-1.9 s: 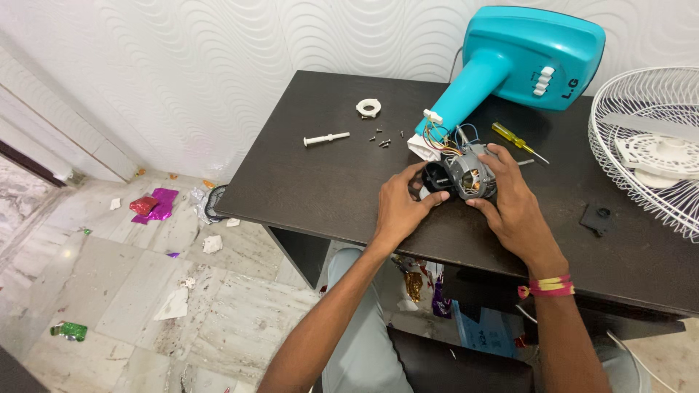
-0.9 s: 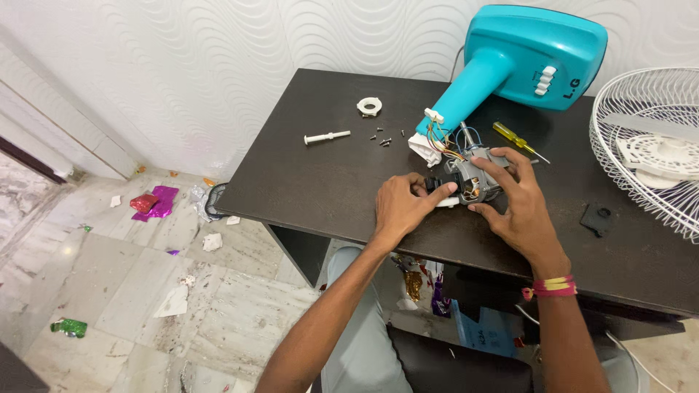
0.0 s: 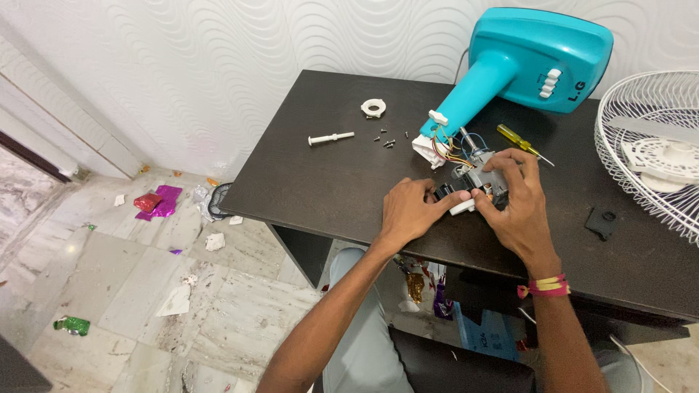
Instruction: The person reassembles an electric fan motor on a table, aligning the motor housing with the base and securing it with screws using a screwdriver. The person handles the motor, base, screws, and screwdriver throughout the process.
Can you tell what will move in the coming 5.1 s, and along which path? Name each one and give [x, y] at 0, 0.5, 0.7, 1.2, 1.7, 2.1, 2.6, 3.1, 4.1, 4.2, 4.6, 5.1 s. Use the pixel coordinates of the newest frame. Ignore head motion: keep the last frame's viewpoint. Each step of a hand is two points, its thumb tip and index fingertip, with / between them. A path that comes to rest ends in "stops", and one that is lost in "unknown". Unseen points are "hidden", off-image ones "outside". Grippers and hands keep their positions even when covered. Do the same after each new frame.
black gearbox housing with white wheel: [453, 198] [460, 200] [464, 203] [461, 214] [474, 214] [473, 212] [477, 210] stops
left hand: [467, 202]/[433, 212] [470, 202]/[449, 191] [470, 209]/[449, 194] [467, 196]/[458, 173] [468, 218]/[456, 175] [464, 231]/[468, 172] [467, 226]/[472, 173] [465, 222]/[469, 171] [470, 227]/[464, 170] [470, 226]/[465, 170] [469, 228]/[466, 172] [469, 226]/[471, 174]
right hand: [475, 193]/[487, 169] [479, 194]/[491, 173] [481, 199]/[494, 175] [473, 201]/[503, 177] [487, 205]/[511, 182] [496, 212]/[516, 182] [494, 215]/[518, 182] [494, 215]/[517, 182] [496, 214]/[512, 177] [496, 213]/[513, 179] stops

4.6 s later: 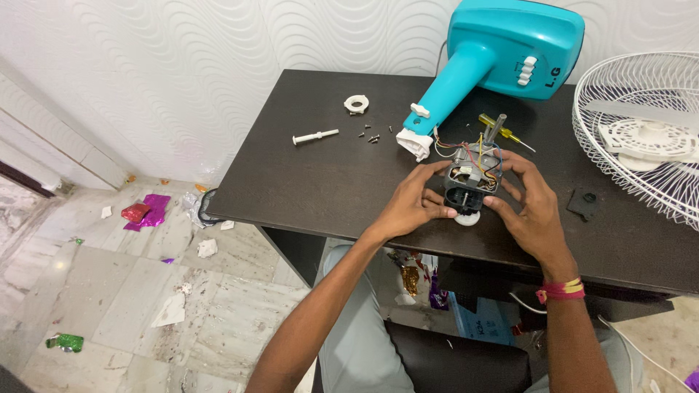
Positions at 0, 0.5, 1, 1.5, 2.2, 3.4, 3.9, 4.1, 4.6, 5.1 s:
black gearbox housing with white wheel: [464, 201] [466, 202] [466, 202] [467, 201] [466, 201] [472, 199] [475, 199] [477, 199] [481, 200] [483, 201]
left hand: [456, 217]/[451, 163] [455, 216]/[455, 164] [456, 212]/[453, 163] [458, 213]/[453, 164] [457, 215]/[451, 165] [465, 214]/[444, 167] [470, 215]/[447, 165] [478, 222]/[449, 167] [482, 219]/[449, 140] [470, 211]/[456, 142]
right hand: [481, 199]/[495, 168] [483, 200]/[499, 168] [481, 200]/[499, 168] [481, 203]/[499, 169] [482, 202]/[497, 168] [478, 214]/[501, 159] [483, 210]/[502, 160] [484, 211]/[503, 161] [488, 207]/[504, 157] [462, 202]/[502, 154]

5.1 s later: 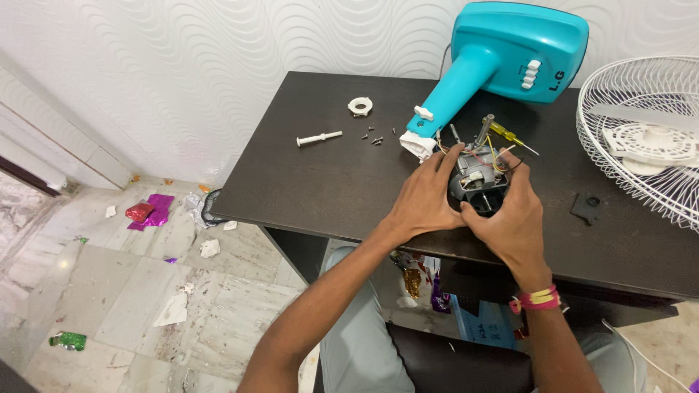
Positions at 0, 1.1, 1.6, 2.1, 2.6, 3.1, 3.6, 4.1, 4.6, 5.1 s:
left hand: [471, 212]/[457, 143] [480, 219]/[450, 143] [481, 214]/[448, 141] [481, 216]/[446, 142] [483, 225]/[449, 140] [483, 226]/[449, 142] [483, 221]/[451, 141] [483, 224]/[450, 143] [480, 202]/[451, 142] [464, 177]/[448, 146]
right hand: [463, 203]/[503, 155] [479, 207]/[508, 181] [484, 206]/[501, 187] [484, 204]/[497, 190] [485, 211]/[499, 198] [484, 210]/[498, 195] [487, 207]/[501, 192] [485, 207]/[500, 190] [491, 205]/[505, 190] [504, 199]/[505, 203]

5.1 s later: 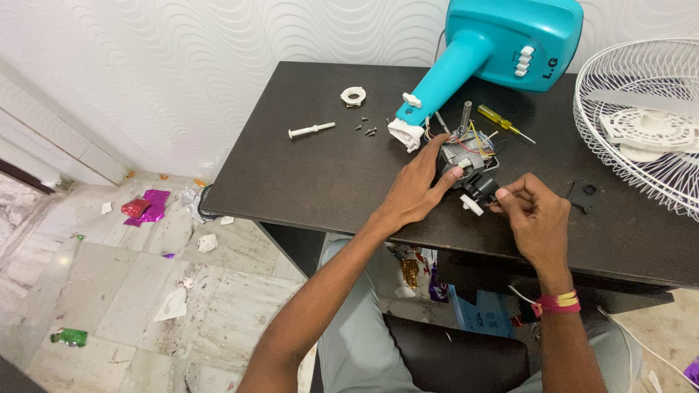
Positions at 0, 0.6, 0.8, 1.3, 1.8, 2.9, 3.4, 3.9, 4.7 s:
black gearbox housing with white wheel: [479, 192] [486, 188] [485, 184] [484, 186] [485, 189] [492, 186] [489, 186] [481, 187] [469, 187]
left hand: [461, 168]/[444, 137] [472, 187]/[443, 135] [470, 183]/[441, 136] [461, 166]/[441, 142] [457, 168]/[437, 145] [464, 194]/[440, 140] [462, 195]/[437, 142] [454, 195]/[434, 139] [449, 189]/[430, 141]
right hand: [501, 190]/[502, 194] [504, 191]/[507, 174] [500, 190]/[504, 164] [477, 197]/[502, 167] [475, 202]/[502, 175] [473, 198]/[507, 146] [473, 204]/[498, 156] [474, 204]/[492, 158] [445, 197]/[485, 157]

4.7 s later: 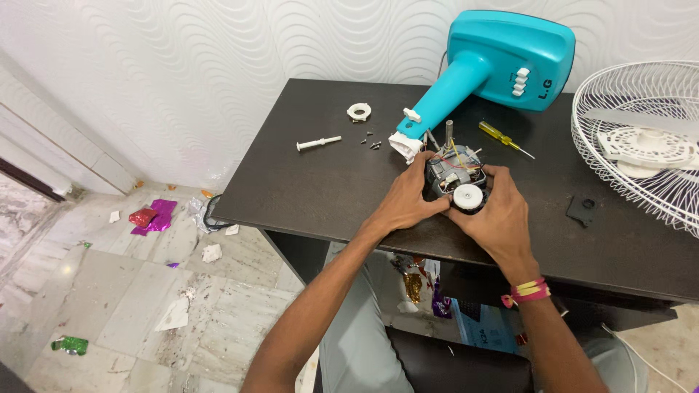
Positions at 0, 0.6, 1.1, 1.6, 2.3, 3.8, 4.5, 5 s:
grey metal fan motor with wires: [455, 171] [456, 172] [454, 166] [450, 160] [445, 158] [452, 158] stops
black gearbox housing with white wheel: [469, 199] [469, 198] [467, 194] [455, 181] [447, 177] [456, 173] [451, 182] [453, 179]
left hand: [449, 201]/[431, 154] [451, 201]/[433, 154] [447, 196]/[430, 151] [436, 185]/[423, 145] [461, 205]/[426, 140] [447, 196]/[436, 170] [455, 209]/[424, 142] [459, 210]/[425, 142]
right hand: [446, 208]/[484, 170] [446, 203]/[484, 171] [477, 203]/[485, 162] [468, 189]/[479, 157] [460, 187]/[476, 157] [380, 142]/[378, 139] [372, 163]/[367, 156] [374, 162]/[369, 156]

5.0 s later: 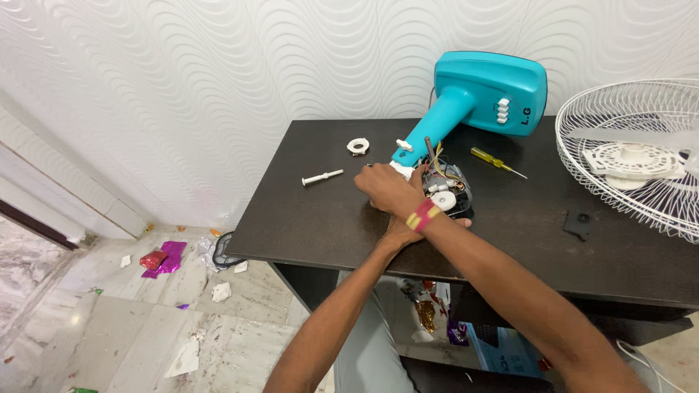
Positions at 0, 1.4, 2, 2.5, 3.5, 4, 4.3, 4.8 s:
yellow screwdriver: [497, 163] [497, 163] [497, 163] [489, 164] [512, 171] [486, 208] [480, 207] [478, 207]
left hand: [457, 233]/[420, 172] [463, 221]/[418, 168] [459, 221]/[416, 169] [464, 219]/[417, 170] stops
right hand: [374, 192]/[369, 187] [464, 188]/[468, 175] [463, 189]/[466, 190] [498, 166]/[499, 165] [519, 166]/[530, 140] [501, 215]/[508, 207] [498, 218]/[498, 214] [486, 220]/[482, 212]

